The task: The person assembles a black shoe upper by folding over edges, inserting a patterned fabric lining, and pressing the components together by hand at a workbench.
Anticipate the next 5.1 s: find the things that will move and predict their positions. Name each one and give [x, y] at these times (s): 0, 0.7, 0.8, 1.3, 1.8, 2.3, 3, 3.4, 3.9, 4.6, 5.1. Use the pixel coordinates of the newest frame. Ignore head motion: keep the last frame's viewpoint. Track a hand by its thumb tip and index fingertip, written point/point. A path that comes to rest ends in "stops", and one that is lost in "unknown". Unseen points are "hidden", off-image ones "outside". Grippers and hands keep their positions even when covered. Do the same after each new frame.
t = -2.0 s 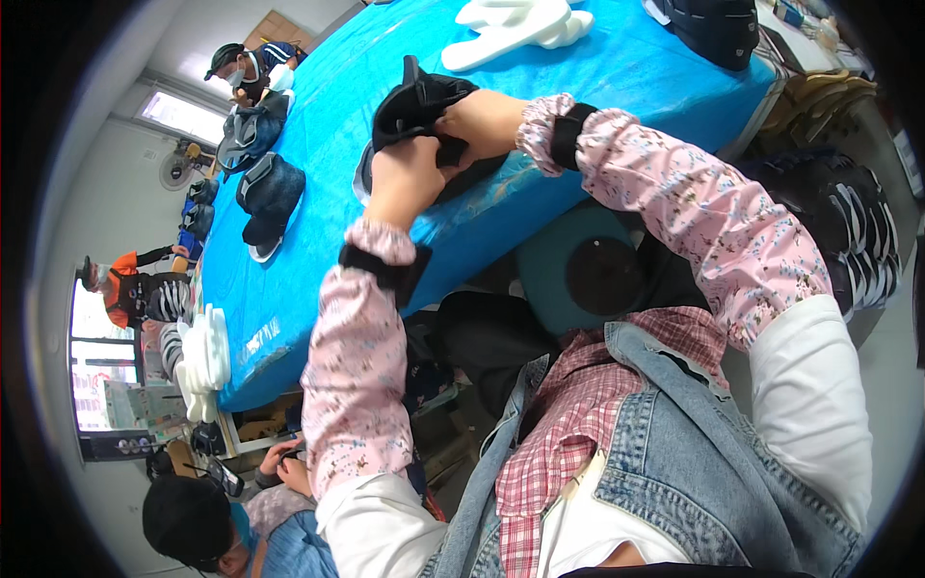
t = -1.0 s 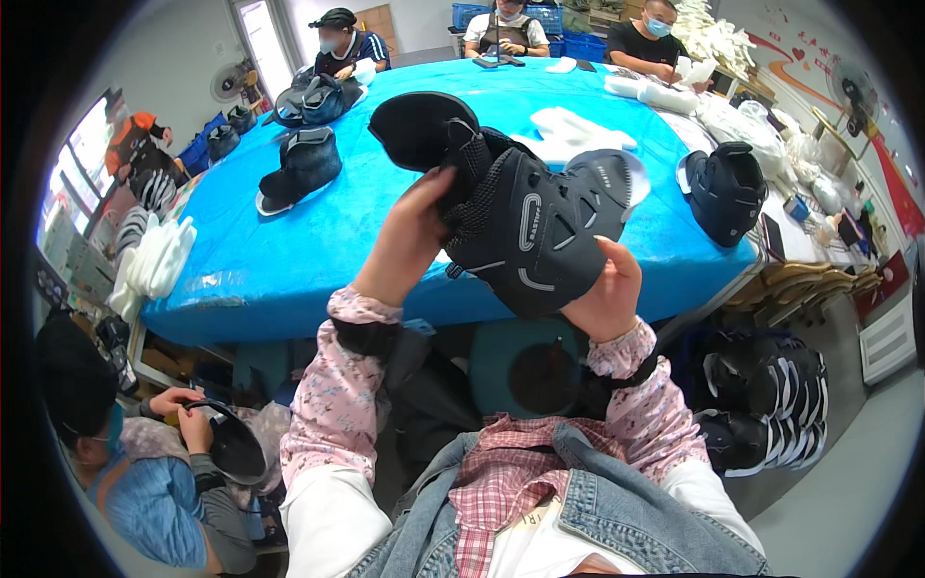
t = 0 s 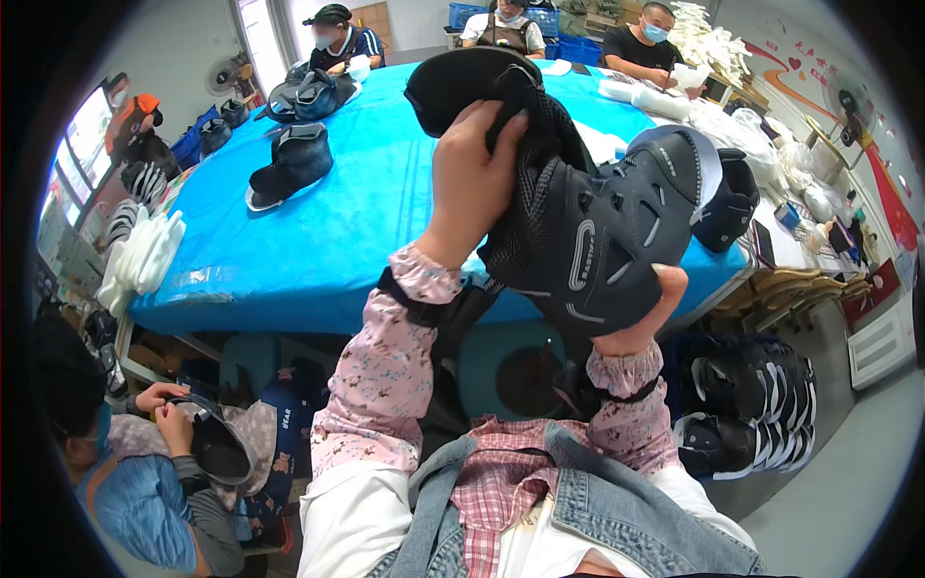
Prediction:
black shoe upper with attached lining: [585, 217] [582, 226] [584, 231] [578, 226] [589, 244] [487, 196] [473, 203] [472, 204] [467, 206] [470, 204] [479, 203]
left hand: [531, 121]/[520, 115] [587, 272]/[561, 204] [587, 277]/[559, 207] [584, 285]/[549, 220] [594, 306]/[581, 281] [487, 234]/[481, 212] [470, 243]/[469, 215] [466, 235]/[455, 222] [457, 210]/[462, 211] [433, 216]/[437, 217] [466, 220]/[468, 214]
right hand: [669, 260]/[629, 234] [657, 273]/[639, 262] [647, 267]/[624, 259] [646, 279]/[600, 238] [626, 278]/[609, 238] [526, 250]/[516, 222] [495, 236]/[491, 216] [487, 227]/[482, 209] [504, 233]/[495, 218] [490, 236]/[485, 221] [486, 240]/[491, 218]

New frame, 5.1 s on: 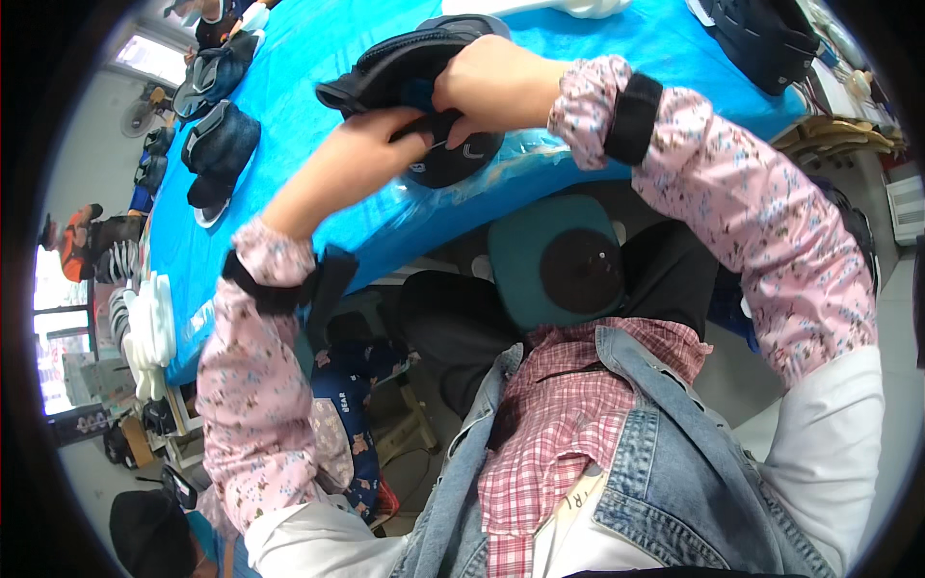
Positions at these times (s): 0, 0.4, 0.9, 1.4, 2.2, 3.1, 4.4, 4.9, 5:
black shoe upper with attached lining: [426, 98] [415, 111] [402, 103] [355, 146] [352, 219] [369, 253] [258, 232] [292, 220] [292, 218]
left hand: [417, 129]/[419, 117] [428, 140]/[405, 126] [421, 128]/[389, 108] [377, 185]/[346, 150] [408, 311]/[382, 275] [287, 298]/[267, 265] [233, 339]/[225, 298] [193, 362]/[194, 287] [198, 359]/[199, 285]
right hand: [457, 141]/[453, 109] [441, 109]/[430, 82] [368, 56]/[410, 61] [317, 56]/[395, 55] [478, 268]/[411, 231] [436, 260]/[271, 298] [487, 169]/[469, 141] [412, 237]/[414, 174] [416, 237]/[425, 172]

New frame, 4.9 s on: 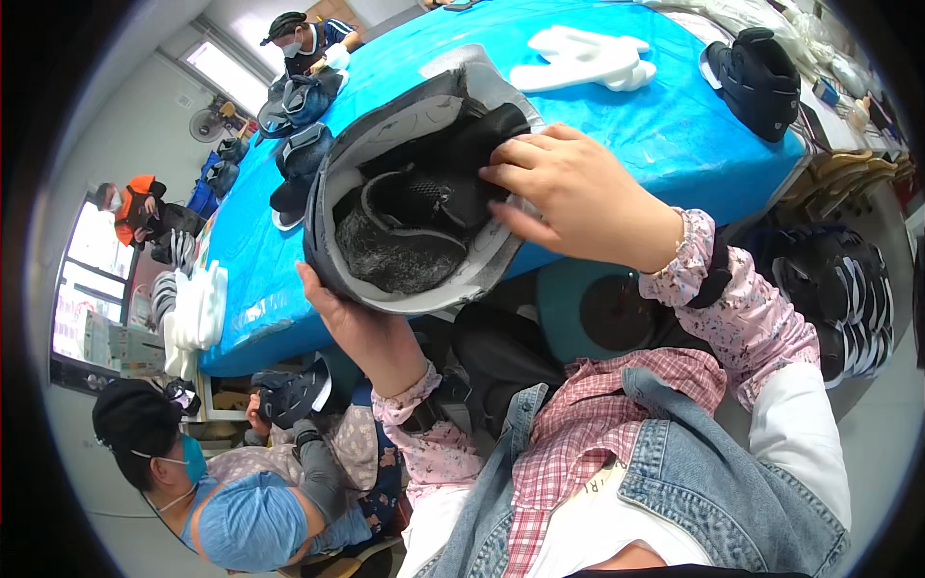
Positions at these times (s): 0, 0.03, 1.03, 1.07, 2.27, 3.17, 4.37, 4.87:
black shoe upper with attached lining: [419, 195] [419, 195] [510, 229] [510, 230] [566, 400] [545, 456] [591, 485] [598, 482]
left hand: [300, 282]/[315, 233] [305, 281]/[318, 233] [382, 205]/[429, 185] [373, 206]/[416, 184] [492, 342]/[504, 323] [487, 332]/[503, 346] [582, 396]/[587, 400] [584, 399]/[588, 401]
right hand: [498, 222]/[504, 181] [500, 223]/[510, 182] [590, 321]/[563, 307] [594, 329]/[566, 315] [596, 410]/[584, 396] [609, 452]/[605, 413] [602, 464]/[596, 459] [600, 427]/[613, 400]

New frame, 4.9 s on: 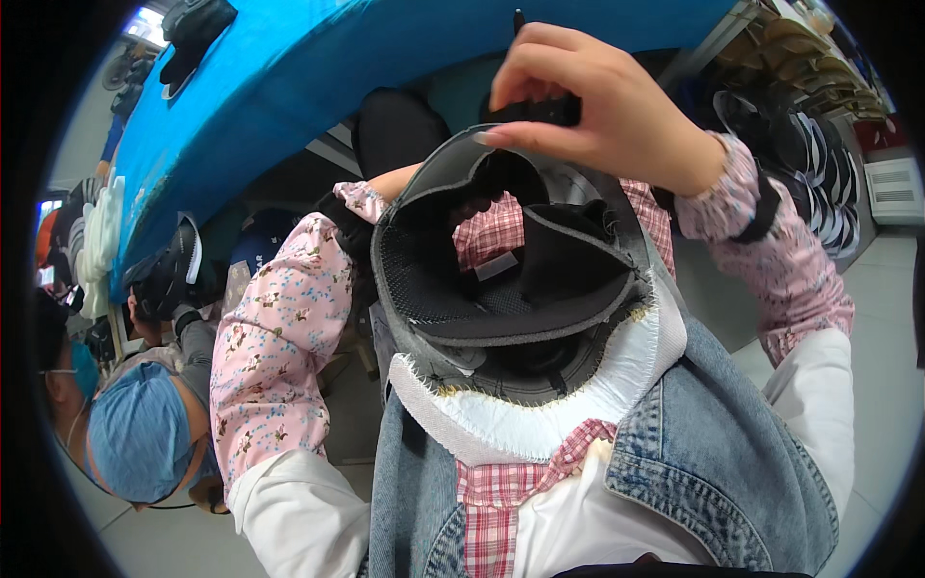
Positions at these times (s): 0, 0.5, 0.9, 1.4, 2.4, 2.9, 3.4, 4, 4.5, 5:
black shoe upper with attached lining: [520, 289] [520, 281] [523, 297] [520, 294] [532, 278] [519, 232] [519, 249] [509, 245] stops
left hand: [489, 179]/[496, 188] [485, 165]/[468, 135] [486, 194]/[467, 182] [473, 185]/[452, 175] [483, 134]/[481, 106] [495, 157]/[485, 123] [517, 198]/[517, 175] [541, 183]/[512, 144] [542, 174]/[541, 136] [546, 160]/[533, 142]
right hand: [503, 158]/[517, 118] [534, 176]/[541, 143] [527, 159]/[531, 140] [504, 170]/[522, 142] [528, 154]/[530, 124] [617, 195]/[640, 178] [609, 199]/[641, 189] [601, 214]/[619, 206] stops

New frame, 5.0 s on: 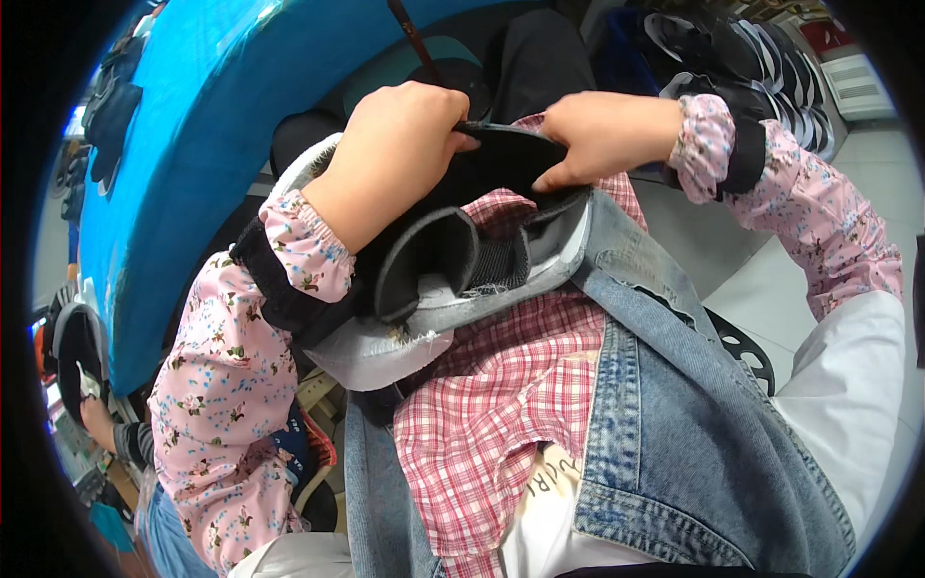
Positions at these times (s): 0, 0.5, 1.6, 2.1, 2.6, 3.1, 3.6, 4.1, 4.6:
black shoe upper with attached lining: [455, 249] [459, 253] [471, 258] [469, 244] [466, 236] [470, 227] [470, 226] [467, 229] [474, 237]
left hand: [469, 141]/[449, 126] [497, 167]/[487, 128] [495, 150]/[486, 136] [476, 169]/[464, 134] [446, 146]/[433, 115] [457, 170]/[440, 120] [439, 135]/[436, 105] [464, 164]/[431, 128] [470, 204]/[464, 193]
right hand: [545, 183]/[569, 169] [534, 174]/[551, 151] [524, 189]/[560, 162] [514, 174]/[546, 136] [516, 180]/[557, 143] [487, 164]/[528, 133] [506, 190]/[533, 144] [504, 171]/[550, 145] [496, 180]/[521, 144]

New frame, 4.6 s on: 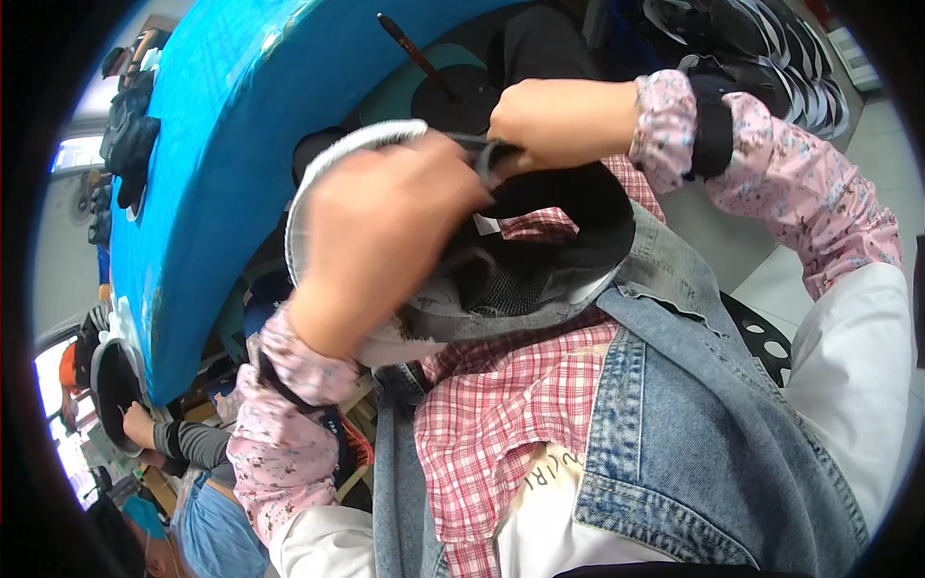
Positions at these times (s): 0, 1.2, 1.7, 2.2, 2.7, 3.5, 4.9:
black shoe upper with attached lining: [477, 238] [462, 240] [455, 236] [371, 93] [428, 222] [457, 264] [462, 238]
left hand: [466, 209]/[458, 199] [380, 157]/[363, 145] [384, 140]/[366, 124] [305, 210]/[285, 173] [336, 263]/[339, 225] [393, 293]/[383, 260] [392, 283]/[387, 270]
right hand: [496, 183]/[520, 146] [450, 161]/[492, 143] [460, 160]/[508, 109] [453, 89]/[492, 141] [440, 178]/[450, 134] [408, 265]/[409, 237] [388, 234]/[393, 213]

